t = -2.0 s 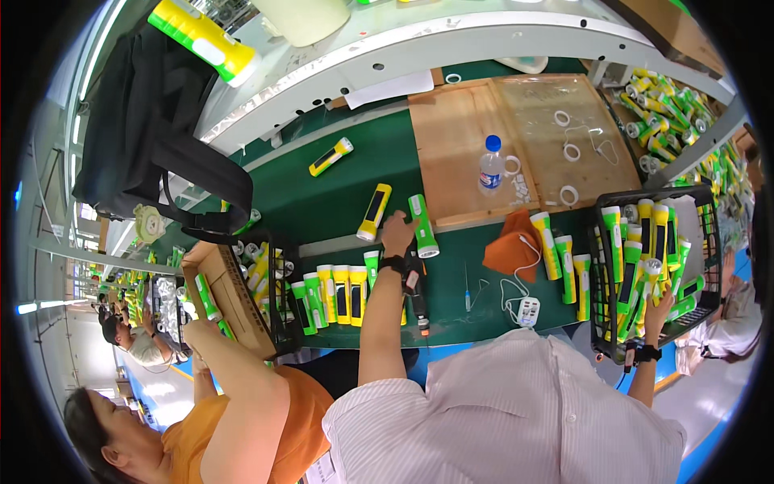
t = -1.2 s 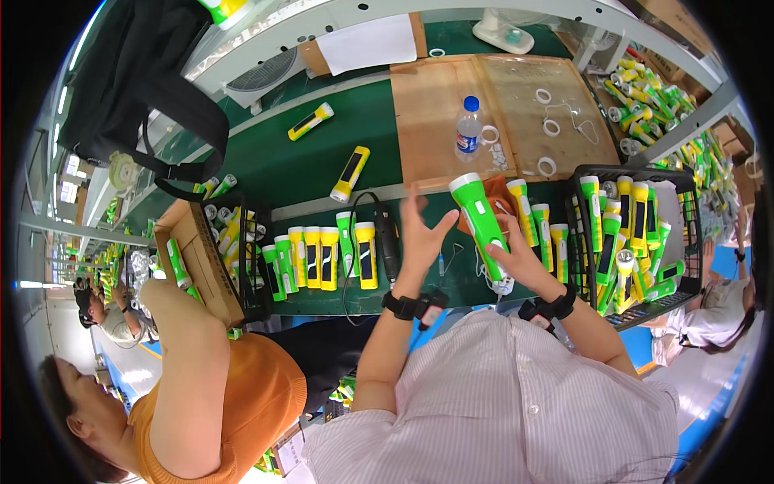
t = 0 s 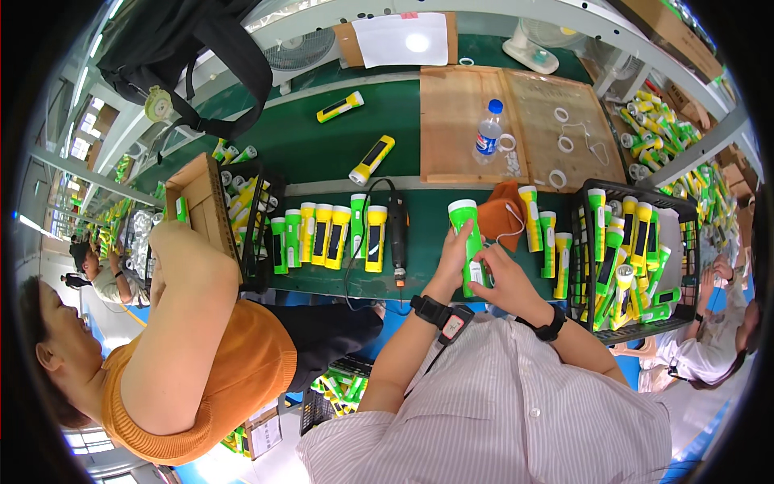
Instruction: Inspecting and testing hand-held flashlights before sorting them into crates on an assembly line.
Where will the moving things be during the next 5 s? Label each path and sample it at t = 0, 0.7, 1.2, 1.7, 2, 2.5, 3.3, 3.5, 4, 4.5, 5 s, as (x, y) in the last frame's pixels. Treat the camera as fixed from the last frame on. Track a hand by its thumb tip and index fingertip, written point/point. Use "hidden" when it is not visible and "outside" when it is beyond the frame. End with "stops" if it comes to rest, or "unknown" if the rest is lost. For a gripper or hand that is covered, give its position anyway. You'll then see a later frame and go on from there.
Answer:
green and yellow flashlight: (469, 247) (440, 216) (447, 250) (450, 248) (449, 243) (465, 257) (445, 242) (449, 242) (441, 250) stops
left hand: (469, 218)/(473, 222) (443, 192)/(447, 196) (450, 225)/(455, 227) (451, 223)/(456, 226) (453, 220)/(454, 220) (466, 233)/(467, 231) (447, 219)/(451, 222) (455, 220)/(456, 222) (447, 229)/(449, 228) stops
right hand: (474, 284)/(478, 260) (446, 268)/(448, 232) (452, 302)/(454, 265) (458, 299)/(458, 273) (483, 325)/(473, 320) (471, 275)/(474, 263) (510, 213)/(511, 206) (512, 208)/(511, 204) (511, 211)/(510, 208) stops

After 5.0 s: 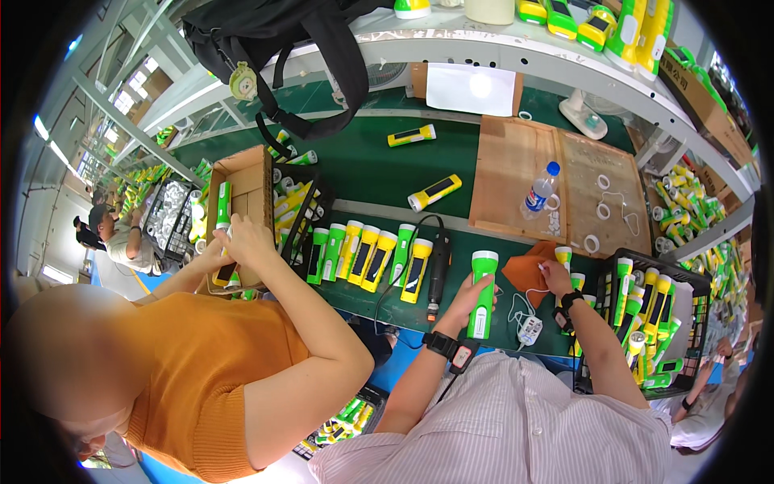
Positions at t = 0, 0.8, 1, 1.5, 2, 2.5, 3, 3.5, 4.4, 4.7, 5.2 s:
green and yellow flashlight: (481, 295) (478, 303) (474, 331) (362, 451) (233, 389) (234, 397) (234, 397) hidden hidden hidden hidden
green and yellow flashlight: (434, 191) (434, 191) (434, 191) (434, 191) (434, 191) (434, 191) (434, 191) (434, 191) (486, 203) (504, 246) (498, 272)
left hand: (492, 275)/(491, 275) (484, 281)/(487, 283) (477, 309)/(481, 305) (354, 448)/(366, 434) (238, 388)/(239, 389) (257, 400)/(257, 403) (265, 450)/(243, 456) (412, 411)/(413, 397) (484, 215)/(478, 196) (503, 250)/(489, 231) (499, 258)/(498, 263)
right hand: (543, 270)/(543, 267) (544, 270)/(545, 267) (545, 265)/(544, 261) (544, 241)/(546, 235) (528, 287)/(535, 283) (553, 309)/(558, 306) (569, 278)/(572, 282) (576, 301)/(577, 311) (538, 277)/(544, 254) (498, 285)/(507, 258) (495, 318)/(505, 289)

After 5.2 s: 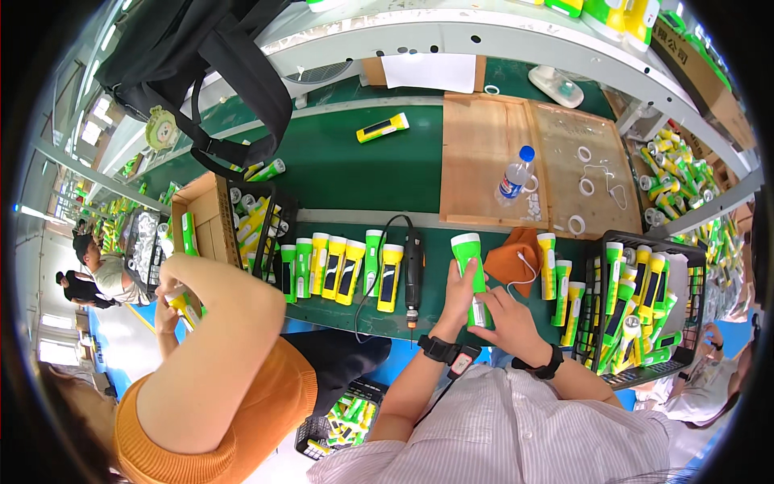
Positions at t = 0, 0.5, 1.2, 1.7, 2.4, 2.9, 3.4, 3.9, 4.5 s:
green and yellow flashlight: (472, 281) (473, 284) (479, 307) (484, 295) (490, 296) (488, 300) (487, 301) (473, 282) (499, 265)
white charging cable: (524, 280) (524, 280) (524, 280) (515, 277) (512, 302) stops
left hand: (473, 259)/(474, 263) (470, 259)/(478, 267) (481, 287)/(482, 288) (482, 292)/(482, 275) (505, 301)/(485, 270) (502, 307)/(484, 275) (494, 304)/(475, 273) (464, 273)/(481, 274) (501, 283)/(498, 260)
right hand: (474, 329)/(482, 297) (489, 359)/(486, 351) (508, 277)/(509, 271) (522, 259)/(519, 254) (517, 292)/(514, 283) (514, 294)/(512, 288) (516, 297)/(510, 290) (502, 319)/(488, 303) (513, 316)/(535, 304)

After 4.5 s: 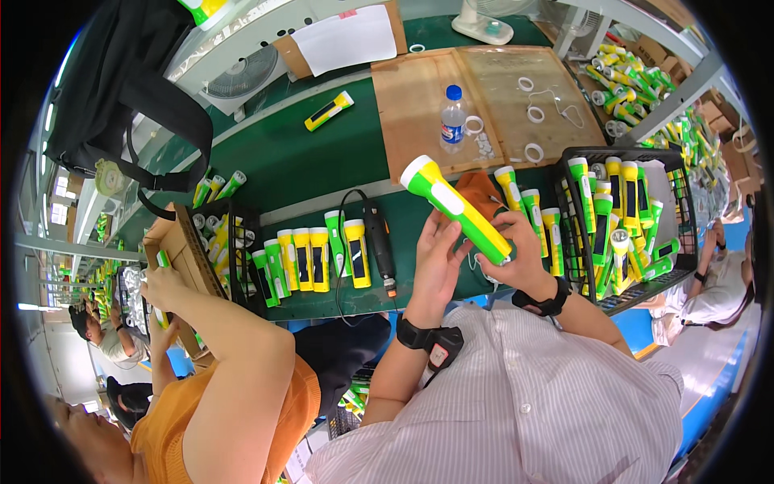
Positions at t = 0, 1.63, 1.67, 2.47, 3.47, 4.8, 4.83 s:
green and yellow flashlight: (458, 211) (342, 186) stops
green and yellow flashlight: (329, 110) (386, 107) (394, 116) (458, 225) (442, 254) (460, 243) (460, 244)
white charging cable: (474, 259) (474, 259) (474, 259) (474, 259) (491, 227) (483, 243) (483, 244)
left hand: (455, 223)/(449, 203) (375, 102)/(365, 104) (382, 113)/(376, 115) (452, 211)/(461, 213) (441, 235)/(445, 235) (475, 250)/(434, 216) (476, 250)/(434, 217)
right hand: (479, 255)/(496, 235) (615, 219)/(614, 208) (590, 214)/(588, 201) (475, 276)/(473, 248) (497, 197)/(495, 193) (480, 231)/(473, 225) (478, 230)/(472, 225)

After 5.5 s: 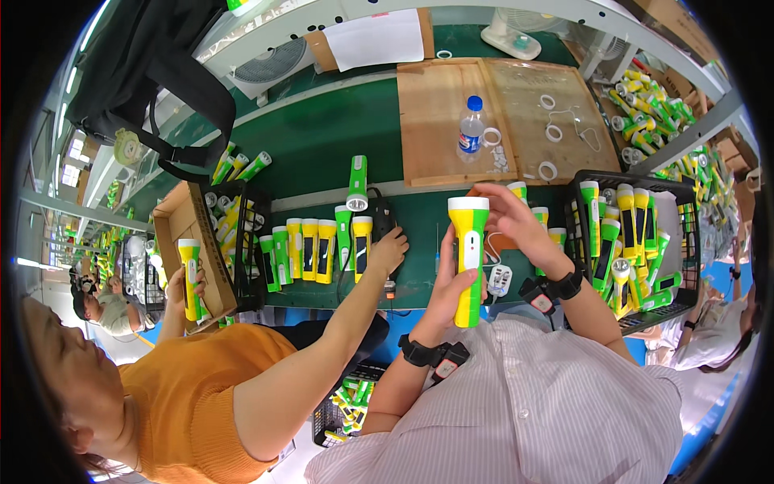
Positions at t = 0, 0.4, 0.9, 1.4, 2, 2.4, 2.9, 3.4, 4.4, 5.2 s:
green and yellow flashlight: (468, 261) (444, 277) (276, 318) (291, 327) (393, 244) (401, 245) (389, 273) (303, 296) (273, 322) (317, 271)
left hand: (475, 271)/(455, 224) (469, 274)/(446, 226) (407, 251)/(429, 237) (429, 237)/(436, 228) (446, 250)/(440, 236) (450, 251)/(443, 237) (454, 252)/(446, 241) (414, 264)/(436, 251) (404, 258)/(424, 243) (442, 262)/(450, 260)
right hand: (490, 226)/(482, 196) (469, 219)/(459, 203) (398, 179)/(396, 164) (417, 164)/(401, 191) (434, 180)/(409, 201) (439, 182)/(416, 204) (446, 183)/(421, 205) (387, 172)/(372, 185) (400, 176)/(385, 177) (391, 191)/(385, 191)

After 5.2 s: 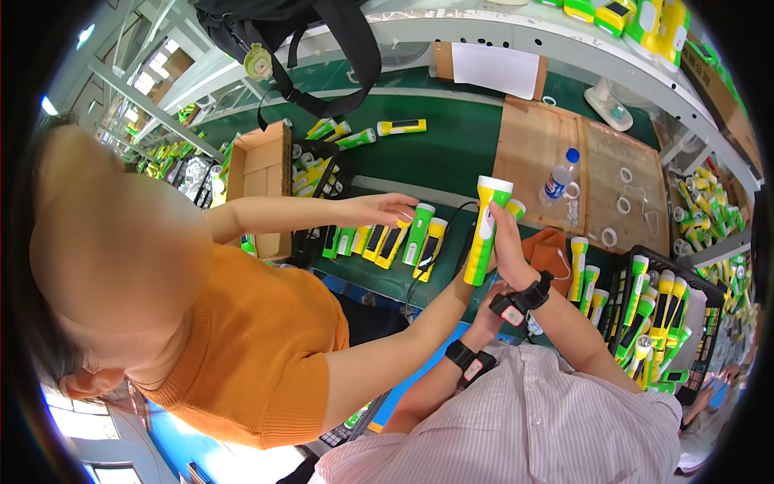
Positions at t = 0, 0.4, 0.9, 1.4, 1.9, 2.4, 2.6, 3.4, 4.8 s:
green and yellow flashlight: (486, 230) (489, 214) (318, 209) stops
green and yellow flashlight: (510, 219) (510, 219) (493, 232) (516, 251) (521, 255) (522, 276) (520, 278) (512, 283) (510, 281)
left hand: (502, 284)/(508, 285) (498, 291)/(506, 288) (471, 292)/(474, 295) (490, 255)/(499, 249) (501, 240)/(526, 243) (522, 259)/(524, 263) (520, 261)/(523, 264) stops
right hand: (490, 204)/(481, 203) (479, 201)/(472, 196) (484, 231)/(505, 229) (504, 264)/(514, 239) (519, 299)/(526, 262) (517, 322)/(524, 297) (513, 319)/(523, 295) (510, 307)/(523, 293) (506, 298)/(520, 262)

